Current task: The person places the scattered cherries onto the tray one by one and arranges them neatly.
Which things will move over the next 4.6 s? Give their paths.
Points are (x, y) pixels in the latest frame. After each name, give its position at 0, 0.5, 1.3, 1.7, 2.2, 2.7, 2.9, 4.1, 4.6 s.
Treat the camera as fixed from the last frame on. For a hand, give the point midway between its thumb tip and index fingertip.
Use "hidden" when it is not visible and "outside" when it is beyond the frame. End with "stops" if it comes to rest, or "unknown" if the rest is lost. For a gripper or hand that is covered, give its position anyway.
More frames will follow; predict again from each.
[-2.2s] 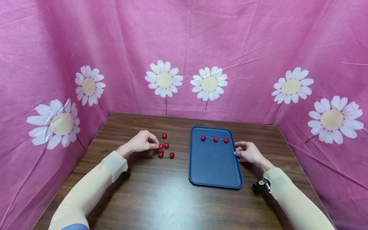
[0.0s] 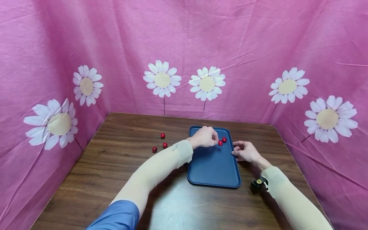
red cherry: (220, 143) (225, 150) stops
left hand: (222, 144) (226, 150) (226, 153) (226, 153) (222, 149) (214, 151) (211, 153) (176, 148) (162, 152)

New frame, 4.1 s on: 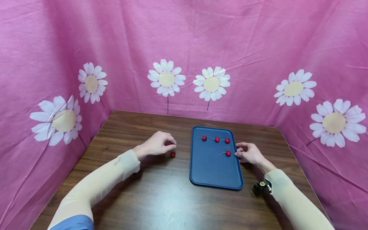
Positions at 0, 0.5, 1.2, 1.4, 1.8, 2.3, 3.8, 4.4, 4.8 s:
red cherry: hidden hidden (154, 151) (154, 150) (155, 151) (155, 152) (177, 137) (197, 137) (208, 140)
left hand: (179, 148) (165, 151) (158, 153) (156, 153) (155, 153) (155, 154) (176, 140) (197, 139) (208, 142)

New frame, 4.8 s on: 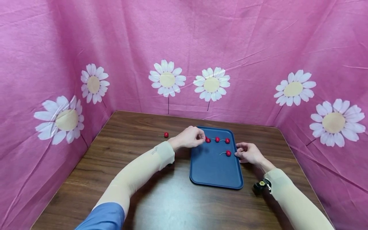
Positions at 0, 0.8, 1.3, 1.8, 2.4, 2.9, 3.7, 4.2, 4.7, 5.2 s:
red cherry: (208, 140) (218, 149) (218, 152) stops
left hand: (208, 142) (218, 150) (219, 153) (219, 153) (217, 150) (211, 143) (183, 134) (166, 130) (166, 137) (166, 137)

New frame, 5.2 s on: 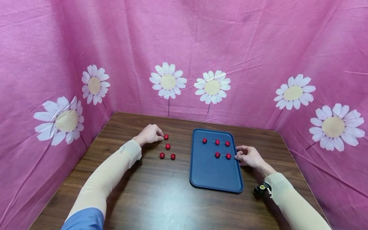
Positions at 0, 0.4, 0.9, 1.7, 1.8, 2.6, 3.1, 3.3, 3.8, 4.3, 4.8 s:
red cherry: (166, 137) (166, 137) (168, 135) (180, 137) (183, 138) (199, 143) (205, 151) (206, 153) (205, 153) stops
left hand: (166, 139) (166, 139) (168, 138) (179, 139) (183, 140) (200, 146) (205, 152) stops

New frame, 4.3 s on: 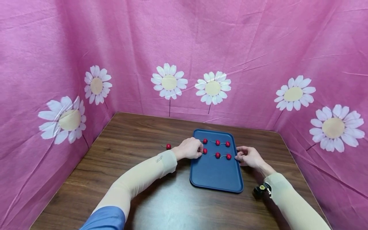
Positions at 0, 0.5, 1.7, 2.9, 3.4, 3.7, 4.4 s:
red cherry: (168, 146) (168, 146) (168, 146) (169, 145) (172, 147) (175, 147) (190, 149)
left hand: (206, 155) (206, 154) (174, 141) (168, 148) (170, 147) (174, 147) (189, 149)

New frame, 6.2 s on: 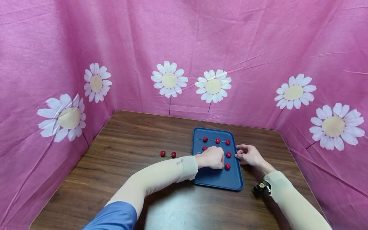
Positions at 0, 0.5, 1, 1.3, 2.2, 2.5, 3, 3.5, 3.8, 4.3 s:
left hand: (226, 169) (228, 171) (233, 173) (233, 170) (197, 149) (187, 147) (171, 146) (163, 157) stops

